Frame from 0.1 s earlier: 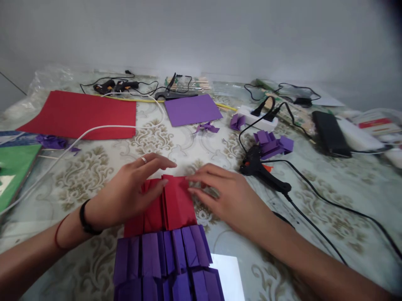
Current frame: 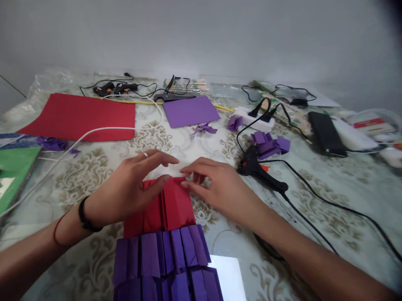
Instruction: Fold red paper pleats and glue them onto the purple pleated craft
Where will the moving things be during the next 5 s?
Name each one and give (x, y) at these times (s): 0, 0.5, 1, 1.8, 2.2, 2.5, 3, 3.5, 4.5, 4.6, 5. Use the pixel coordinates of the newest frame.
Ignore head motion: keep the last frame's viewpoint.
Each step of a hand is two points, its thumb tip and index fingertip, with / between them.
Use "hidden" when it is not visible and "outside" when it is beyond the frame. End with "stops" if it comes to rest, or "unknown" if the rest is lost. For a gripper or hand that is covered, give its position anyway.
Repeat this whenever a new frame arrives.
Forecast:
left hand: (164, 172)/(177, 164) (172, 163)/(174, 165) (176, 163)/(188, 165) (168, 203)/(176, 194) (171, 212)/(176, 198) (168, 213)/(172, 203) (167, 210)/(172, 199) (166, 207)/(172, 197) stops
right hand: (184, 182)/(178, 175) (180, 175)/(175, 171) (181, 168)/(183, 177) (189, 190)/(186, 196) (178, 210)/(182, 222) (186, 195)/(187, 201) (201, 176)/(202, 182) (188, 191)/(172, 185) (174, 179)/(170, 182) stops

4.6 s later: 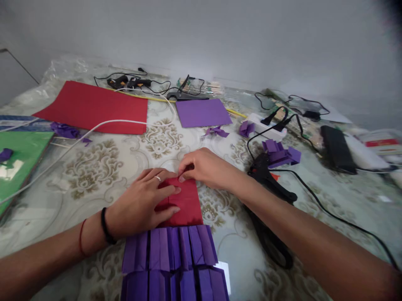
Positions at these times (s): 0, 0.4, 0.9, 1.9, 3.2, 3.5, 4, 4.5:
folded red paper: (175, 201) (176, 201) (174, 201) (167, 202) (167, 202) (166, 202) (167, 203) (178, 201)
left hand: (175, 204)/(180, 193) (174, 204)/(179, 193) (173, 202)/(180, 182) (158, 172)/(159, 176) (158, 164)/(156, 162) (156, 160)/(152, 160) (160, 171)/(162, 176) (179, 206)/(190, 196)
right hand: (182, 176)/(178, 179) (183, 175)/(179, 180) (185, 156)/(197, 167) (183, 166)/(189, 178) (198, 161)/(199, 156) (178, 198)/(170, 200) (194, 200)/(194, 199) (200, 210)/(190, 209)

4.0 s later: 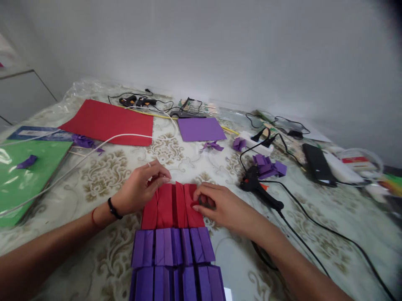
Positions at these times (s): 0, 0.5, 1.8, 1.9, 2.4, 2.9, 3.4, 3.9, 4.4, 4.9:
black hot glue gun with orange trigger: (256, 187) (256, 187) (299, 181) (311, 184) (309, 169) (242, 177) (311, 172) (236, 213) (232, 217) (234, 217)
folded red paper: (172, 207) (181, 205) (190, 206) (190, 206) (191, 207) (193, 208) (193, 207) (189, 206) stops
left hand: (167, 178)/(169, 182) (182, 210)/(192, 201) (198, 220)/(210, 199) (196, 220)/(206, 202) (194, 217)/(203, 207) (194, 217)/(205, 205) (195, 219)/(208, 200) (191, 209)/(208, 194) (190, 209)/(207, 194) (188, 215)/(208, 194)
right hand: (195, 206)/(195, 205) (201, 215)/(192, 213) (279, 185)/(286, 185) (280, 187)/(282, 187) (277, 171)/(280, 183) (230, 188)/(230, 172) (271, 171)/(275, 170) (222, 222)/(241, 223) (220, 229)/(234, 228) (224, 230)/(237, 228)

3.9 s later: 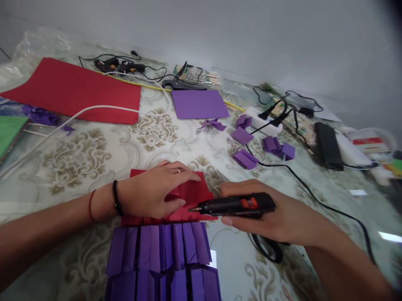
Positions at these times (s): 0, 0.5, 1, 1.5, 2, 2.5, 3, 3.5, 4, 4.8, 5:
black hot glue gun with orange trigger: (237, 206) (231, 210) (233, 210) (231, 195) (227, 185) (222, 181) (224, 181) (266, 173) (246, 159) (252, 143) (252, 143)
folded red paper: (179, 197) (177, 197) (176, 198) (175, 198) (177, 197) (175, 195) (175, 196) (173, 199) (171, 199) (163, 202) (165, 205)
left hand: (182, 200)/(203, 182) (181, 200)/(202, 182) (178, 207)/(203, 182) (179, 207)/(205, 176) (180, 204)/(202, 172) (178, 199)/(197, 166) (175, 192)/(189, 166) (174, 190)/(188, 170) (174, 186)/(191, 168) (171, 164)/(185, 159) (185, 188)/(188, 180)
right hand: (219, 216)/(242, 217) (216, 224)/(233, 222) (221, 225)/(236, 222) (218, 207)/(235, 207) (206, 193)/(217, 196) (201, 187)/(202, 188) (203, 191)/(205, 186) (238, 182)/(235, 185) (232, 165)/(241, 161) (194, 203)/(183, 188) (193, 205)/(185, 190)

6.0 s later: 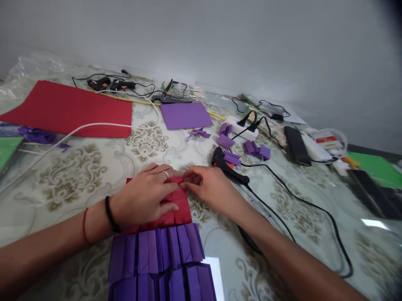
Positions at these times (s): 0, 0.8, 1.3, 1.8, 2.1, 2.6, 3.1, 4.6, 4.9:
left hand: (174, 203)/(179, 192) (172, 199)/(183, 191) (174, 199)/(185, 191) (175, 198)/(190, 187) (173, 197)/(188, 186) (174, 197)/(197, 176) (175, 198)/(198, 168) (178, 200)/(178, 166) (178, 200)/(176, 167)
right hand: (183, 183)/(180, 181) (197, 156)/(193, 163) (194, 161)/(193, 164) (195, 159)/(191, 161) (196, 161)/(192, 163) (199, 165)/(200, 167) (203, 158)/(203, 165) (180, 179)/(175, 177) (174, 176)/(170, 181)

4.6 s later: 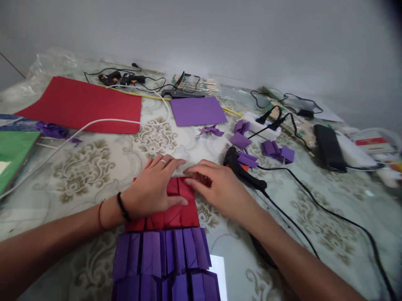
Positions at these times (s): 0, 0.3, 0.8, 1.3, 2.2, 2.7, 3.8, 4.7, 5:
folded red paper: (168, 207) (168, 208) (171, 209) (171, 205) (172, 203) (173, 204) (174, 205) (185, 201) (185, 199)
left hand: (185, 200)/(187, 165) (186, 201)/(184, 166) (185, 200)/(181, 196) (174, 202)/(189, 194) (184, 210)/(196, 193) (182, 208)/(196, 183) (180, 201)/(176, 209) (154, 196)/(161, 212) unknown
right hand: (188, 180)/(184, 177) (182, 176)/(178, 181) (205, 163)/(217, 177) (216, 222)/(181, 213) (229, 230)/(183, 226) (220, 223)/(184, 222) (198, 212)/(187, 209) (224, 200)/(215, 207) (222, 200)/(213, 206)

